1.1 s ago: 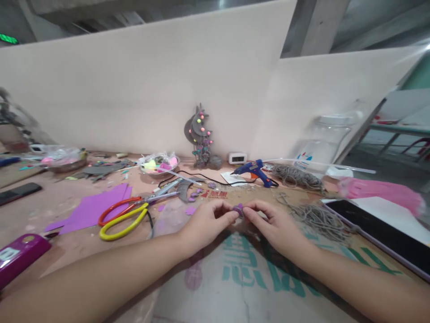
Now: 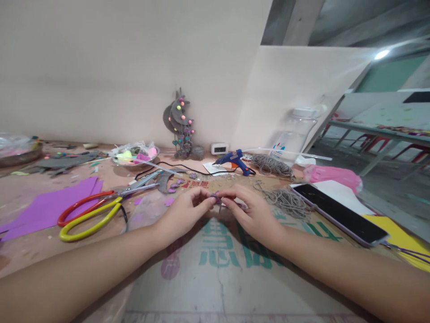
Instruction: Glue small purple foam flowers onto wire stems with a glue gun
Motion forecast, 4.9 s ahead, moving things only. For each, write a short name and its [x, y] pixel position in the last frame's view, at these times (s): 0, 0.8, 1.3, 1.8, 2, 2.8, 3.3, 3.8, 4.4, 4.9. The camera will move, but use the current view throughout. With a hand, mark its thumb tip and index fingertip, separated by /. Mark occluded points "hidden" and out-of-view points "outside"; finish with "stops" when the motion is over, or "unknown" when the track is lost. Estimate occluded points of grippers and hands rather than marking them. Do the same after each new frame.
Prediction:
blue hot glue gun: [234, 158] [234, 158] [234, 158] [233, 158] [234, 157] [264, 201] [261, 206] stops
right hand: [226, 200]/[218, 198] [239, 178]/[241, 182] [245, 170]/[249, 165] [231, 167]/[233, 163] [229, 165]/[234, 169] [249, 207]/[249, 205] [246, 214]/[248, 211] [245, 216]/[250, 214] stops

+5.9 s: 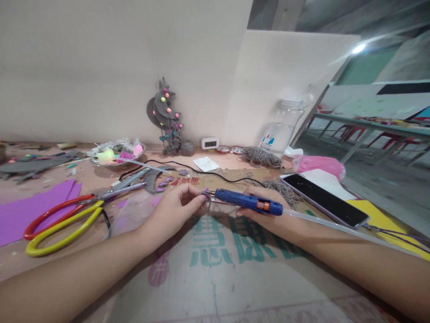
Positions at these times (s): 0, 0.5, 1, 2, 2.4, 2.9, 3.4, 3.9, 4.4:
blue hot glue gun: [252, 203] [253, 203] [252, 201] [252, 200] [252, 200] [251, 199] [266, 148] [221, 151] [222, 153]
right hand: [236, 211]/[245, 208] [236, 211]/[245, 208] [237, 209]/[245, 206] [238, 208]/[245, 206] [236, 208]/[245, 208] [238, 207]/[243, 205] [256, 157]/[246, 167] [220, 158]/[223, 159] [233, 170]/[233, 166]

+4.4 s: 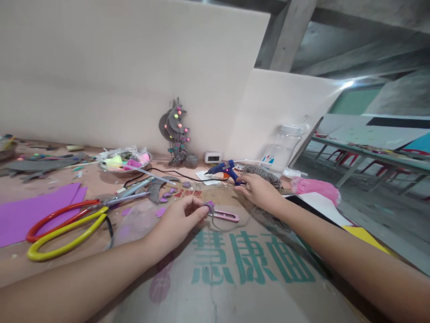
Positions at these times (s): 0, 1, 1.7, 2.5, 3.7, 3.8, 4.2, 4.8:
small purple foam flower on gray strand: [210, 206] [212, 211] [214, 215] stops
left hand: [209, 208]/[205, 214] [211, 211]/[206, 217] [212, 216]/[215, 222] [215, 219]/[218, 231] [216, 220]/[221, 230] [215, 218]/[220, 229] [214, 217]/[218, 231] [211, 213]/[212, 221]
right hand: [235, 187]/[235, 183] [227, 210]/[222, 211] [216, 205]/[218, 212] [213, 208]/[216, 216] stops

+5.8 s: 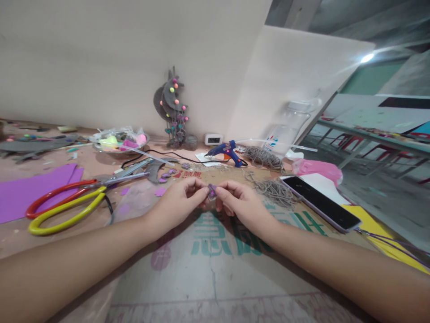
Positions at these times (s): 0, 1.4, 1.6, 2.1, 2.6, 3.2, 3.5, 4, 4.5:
blue hot glue gun: [228, 150] [228, 150] [228, 150] [228, 150] [228, 149] [234, 136] [261, 156] [257, 196] [255, 195]
right hand: [216, 187]/[216, 197] [224, 185]/[224, 190] [225, 182]/[222, 185] [257, 152]/[260, 166] [236, 160]/[236, 151] [230, 148]/[228, 150] [249, 168]/[246, 169] [244, 202]/[245, 204] [243, 203]/[243, 200]

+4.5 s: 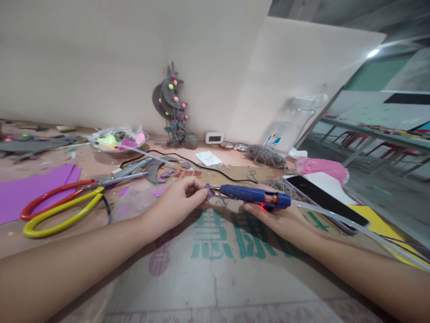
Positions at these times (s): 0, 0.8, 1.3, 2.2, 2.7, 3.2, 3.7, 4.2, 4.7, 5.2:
blue hot glue gun: [258, 196] [258, 196] [258, 196] [259, 196] [257, 132] [226, 145] [229, 146] stops
right hand: [245, 204]/[245, 201] [245, 203]/[245, 203] [244, 202]/[246, 202] [245, 202]/[244, 201] [244, 147]/[240, 161] [222, 153]/[226, 155] [233, 162]/[233, 155] [226, 181]/[219, 176] [220, 186]/[214, 192] [218, 188]/[220, 192]

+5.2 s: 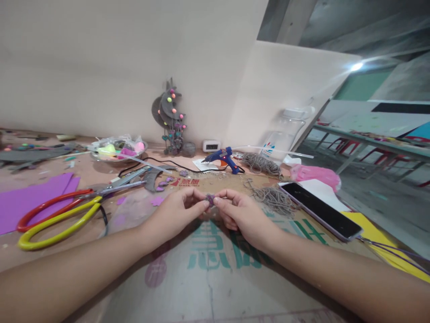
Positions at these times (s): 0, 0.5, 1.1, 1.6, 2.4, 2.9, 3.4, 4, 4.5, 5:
left hand: [211, 203]/[207, 206] [210, 202]/[206, 205] [210, 204]/[207, 207] [207, 199]/[207, 207] [203, 192]/[203, 200] [203, 197]/[203, 193] [202, 198]/[202, 193] [202, 197]/[204, 191] [203, 199]/[202, 193] [199, 196]/[199, 193]
right hand: [213, 197]/[216, 201] [223, 188]/[216, 195] [215, 202]/[212, 207] [214, 203]/[214, 209] [216, 198]/[217, 207] [216, 199]/[217, 207] [216, 200]/[216, 207] stops

